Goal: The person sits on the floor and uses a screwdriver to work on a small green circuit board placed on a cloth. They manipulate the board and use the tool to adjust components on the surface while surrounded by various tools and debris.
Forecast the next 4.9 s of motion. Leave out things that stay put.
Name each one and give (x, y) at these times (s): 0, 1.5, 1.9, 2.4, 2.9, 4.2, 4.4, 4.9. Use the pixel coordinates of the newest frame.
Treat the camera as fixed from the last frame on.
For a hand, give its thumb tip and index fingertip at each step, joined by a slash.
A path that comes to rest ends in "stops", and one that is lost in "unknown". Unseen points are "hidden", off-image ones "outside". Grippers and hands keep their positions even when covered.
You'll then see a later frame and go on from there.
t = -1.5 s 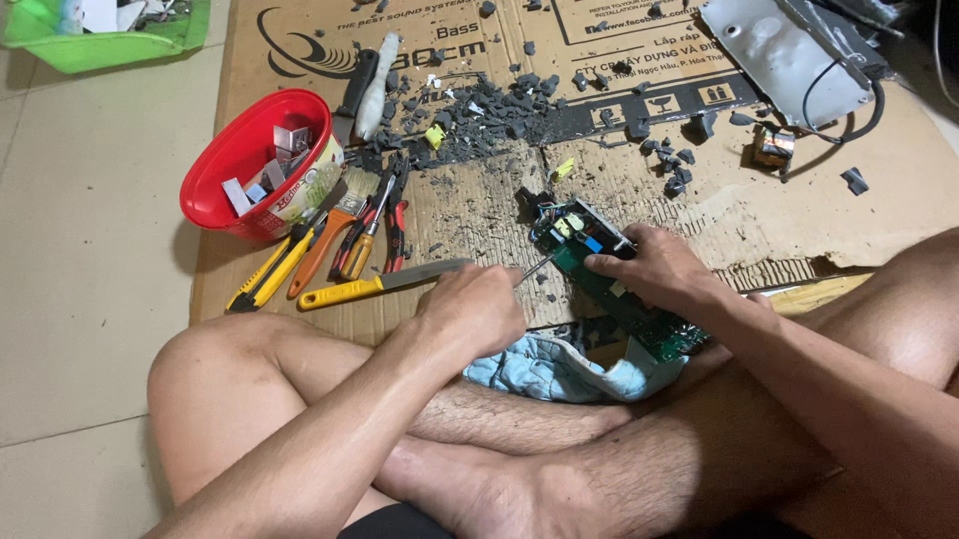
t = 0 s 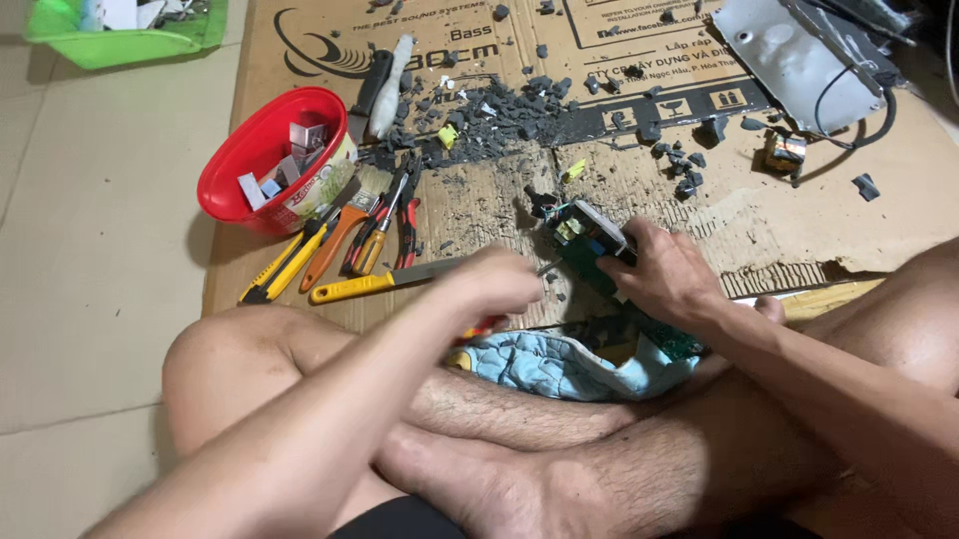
green circuit board: (620, 281) (625, 281) (632, 284) (635, 282) (630, 281) (588, 283) (585, 279) (595, 241)
yellow and red screwdriver: (491, 319) (492, 281) (475, 295) (502, 292) (516, 290) (430, 306) stops
yellow-handled metal file: (394, 279) (394, 279) (394, 279) (394, 279) (394, 279) (405, 250) stops
left hand: (528, 300)/(530, 299) (512, 292)/(517, 270) (503, 300)/(496, 284) (517, 296)/(519, 280) (525, 294)/(533, 279) (402, 285)/(396, 269) (423, 295)/(421, 296) (433, 291)/(423, 284)
right hand: (600, 265)/(623, 248) (589, 192)/(591, 238) (603, 209)/(616, 218) (618, 235)/(632, 234) (628, 230)/(630, 230) (568, 278)/(590, 250) (568, 324)/(590, 243) (586, 276)/(611, 220)

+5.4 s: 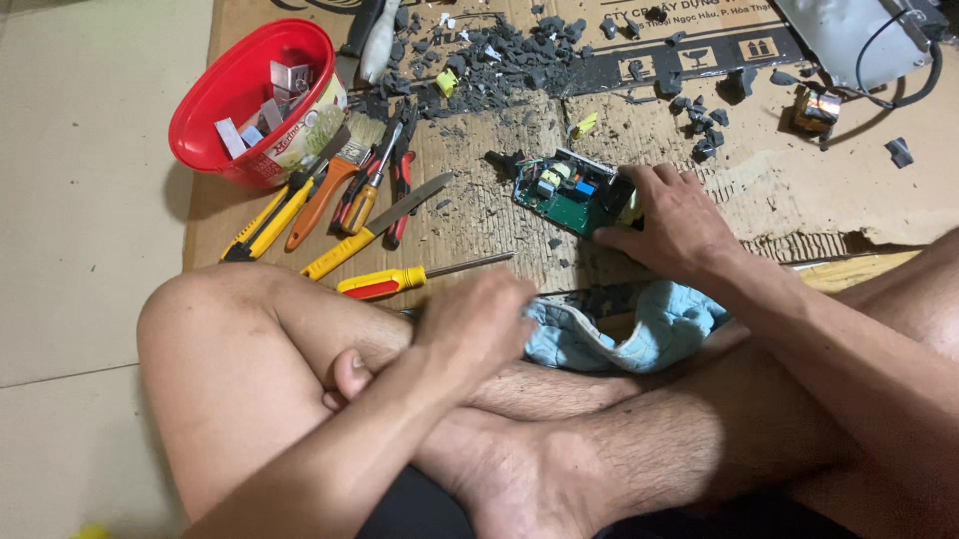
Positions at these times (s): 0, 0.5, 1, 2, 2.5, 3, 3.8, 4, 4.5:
green circuit board: (602, 201) (587, 242) (587, 249) (594, 245) stops
small amber-handled screwdriver: (373, 183) (373, 194) (434, 219) hidden hidden hidden hidden (519, 267) (550, 282)
left hand: (526, 332)/(530, 311) (375, 224)/(368, 210) (445, 246)/(437, 239) (520, 223)/(514, 225) (527, 291)/(523, 286) (514, 255)/(506, 256) (505, 305)/(521, 265) (510, 277)/(521, 285) (533, 302)/(554, 284)
right hand: (594, 240)/(625, 172) (601, 266)/(598, 206) (583, 268)/(600, 215) (585, 258)/(611, 213) (582, 255)/(612, 210) stops

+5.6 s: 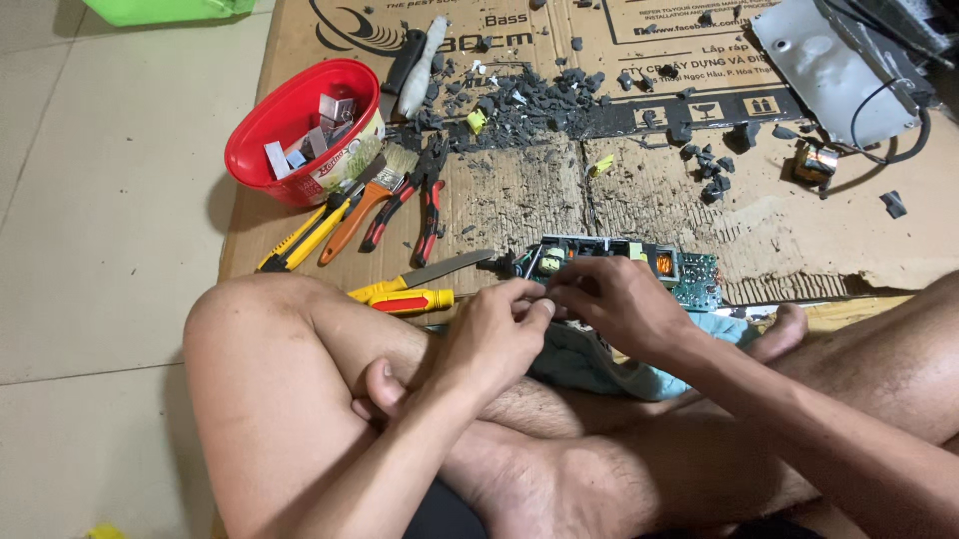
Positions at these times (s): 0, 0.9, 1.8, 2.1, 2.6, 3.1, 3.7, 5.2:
green circuit board: (617, 264) (618, 276) (650, 257) (649, 258) (646, 261) stops
small amber-handled screwdriver: (526, 277) (512, 306) (493, 278) (543, 289) (564, 276) (567, 278) (571, 282) hidden
left hand: (546, 305)/(546, 292) (327, 157)/(310, 154) (497, 276)/(488, 287) (537, 293)/(536, 300) (551, 287)/(547, 297) (569, 300)/(555, 314) (567, 299)/(553, 310) (562, 259)/(550, 266)
right hand: (555, 288)/(553, 284) (628, 293)/(642, 233) (687, 282)/(663, 213) (632, 304)/(661, 215) (632, 300)/(661, 220) stops

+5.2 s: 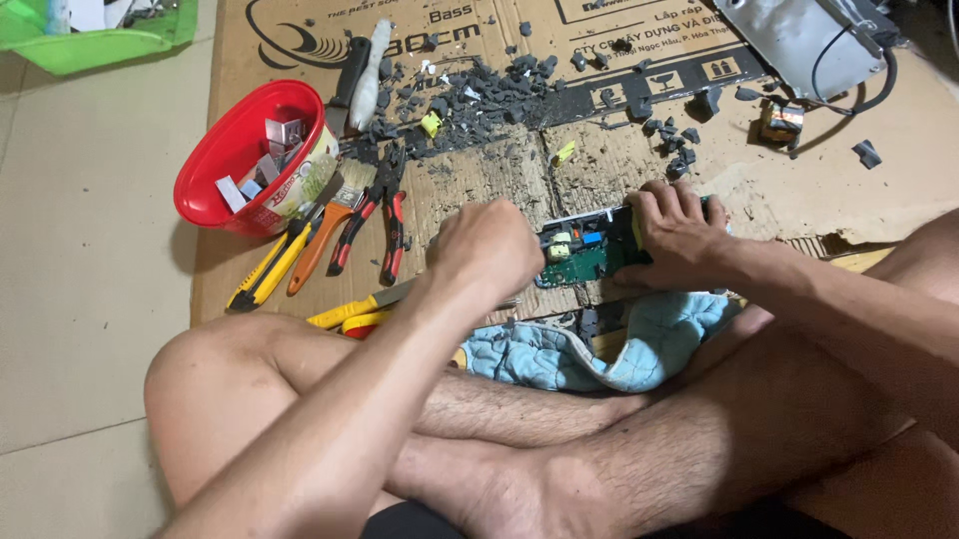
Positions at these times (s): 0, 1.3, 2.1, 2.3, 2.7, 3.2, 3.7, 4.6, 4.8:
left hand: (526, 258)/(517, 265) (542, 233)/(519, 237) (546, 254)/(552, 256) (542, 241)/(556, 251) (545, 260)/(549, 264) (606, 294)/(600, 319) (525, 258)/(518, 259) (530, 245)/(545, 251) (551, 253)/(545, 257)

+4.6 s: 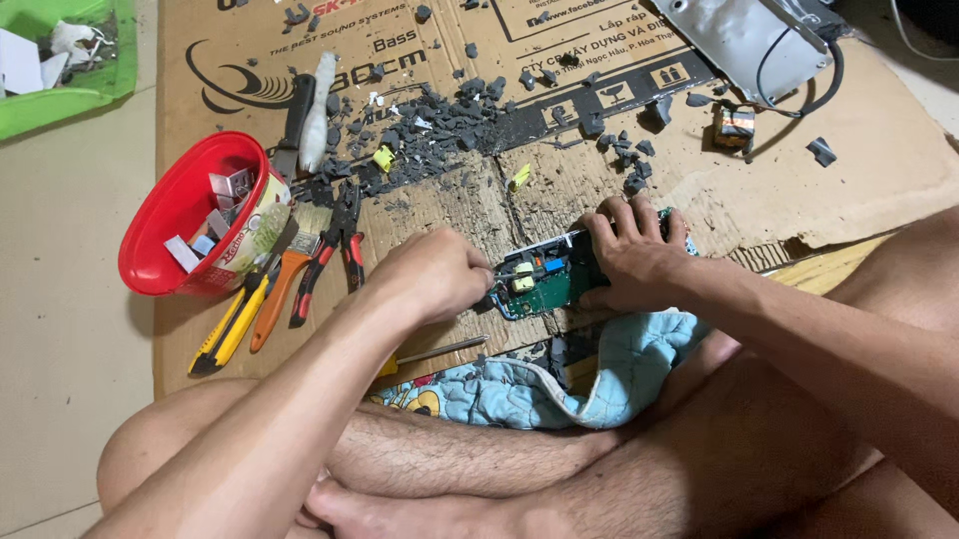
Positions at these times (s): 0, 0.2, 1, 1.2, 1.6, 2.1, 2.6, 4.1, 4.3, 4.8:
green circuit board: (580, 269) (578, 269) (579, 266) (581, 267) (577, 266) (576, 266) (581, 261) (584, 278) (584, 295) (560, 319)
small amber-handled screwdriver: (499, 275) hidden hidden hidden (505, 288) hidden hidden (506, 296) (474, 300) hidden
left hand: (483, 286)/(503, 287) (509, 288)/(505, 290) (492, 302)/(502, 311) (502, 311)/(511, 314) (500, 312)/(525, 313) (511, 307)/(521, 311) (535, 306)/(531, 312) (492, 314)/(514, 305) (462, 313)/(471, 307) (462, 358)/(473, 350)
right hand: (572, 308)/(588, 223) (571, 308)/(585, 222) (572, 304)/(586, 222) (573, 307)/(588, 224) (566, 308)/(585, 221) (568, 308)/(588, 225) (575, 304)/(591, 225) (578, 312)/(595, 240) (577, 321)/(599, 261) (542, 347)/(546, 265)

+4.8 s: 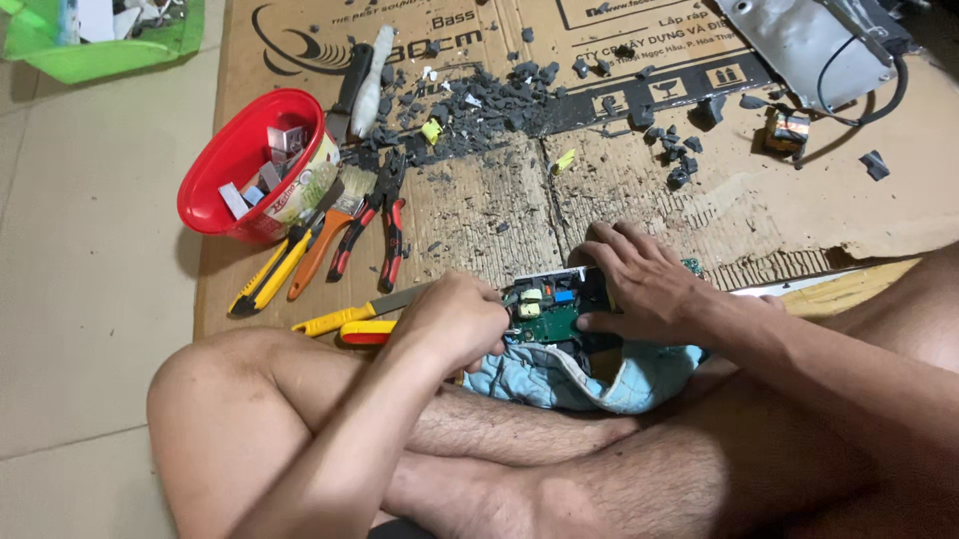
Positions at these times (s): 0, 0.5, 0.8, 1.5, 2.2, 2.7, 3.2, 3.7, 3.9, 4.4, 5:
green circuit board: (590, 304) (587, 304) (589, 305) (587, 305) (591, 310) (590, 307) (592, 309) (528, 307) (534, 297) (589, 303) (590, 307)
left hand: (497, 323)/(505, 320) (489, 317)/(500, 312) (487, 288)/(487, 306) (487, 296)/(509, 298) (485, 294)/(494, 310) (483, 294)/(502, 307) (497, 279)/(491, 289) (580, 270)/(579, 283) (604, 291)/(581, 300) (514, 345)/(514, 335) (488, 318)/(509, 327)
right hand: (570, 328)/(582, 250) (573, 327)/(580, 249) (571, 326)/(580, 251) (571, 328)/(580, 249) (572, 333)/(583, 252) (572, 333)/(582, 250) (578, 335)/(583, 252) (592, 316)/(580, 254) (594, 312)/(580, 251) (575, 326)/(577, 247) (572, 332)/(577, 252)

